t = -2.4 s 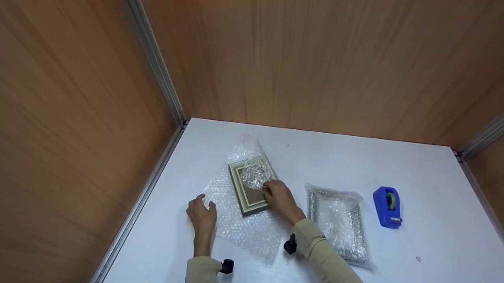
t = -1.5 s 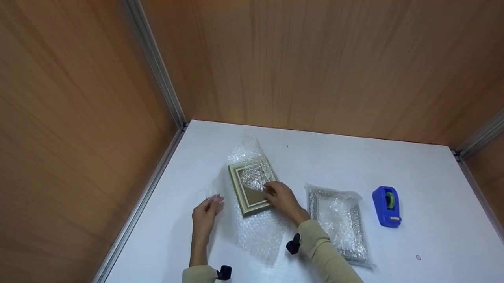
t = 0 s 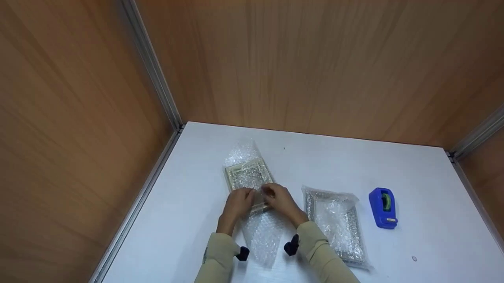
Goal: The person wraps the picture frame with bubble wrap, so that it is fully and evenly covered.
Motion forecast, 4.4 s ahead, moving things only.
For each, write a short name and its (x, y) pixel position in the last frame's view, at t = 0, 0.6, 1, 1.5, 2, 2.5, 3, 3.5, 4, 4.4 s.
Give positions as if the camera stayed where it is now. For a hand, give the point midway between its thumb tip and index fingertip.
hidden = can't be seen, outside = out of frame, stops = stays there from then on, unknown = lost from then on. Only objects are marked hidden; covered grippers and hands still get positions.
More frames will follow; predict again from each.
clear bubble wrap sheet: (254, 198) (254, 199) (254, 199) (254, 198) (255, 198) (255, 198) (255, 199) (254, 196) (252, 190) (251, 187)
right hand: (259, 191) (260, 190) (261, 188) (267, 188) (269, 207) (276, 220) (273, 226) (267, 225) (264, 207) (261, 197)

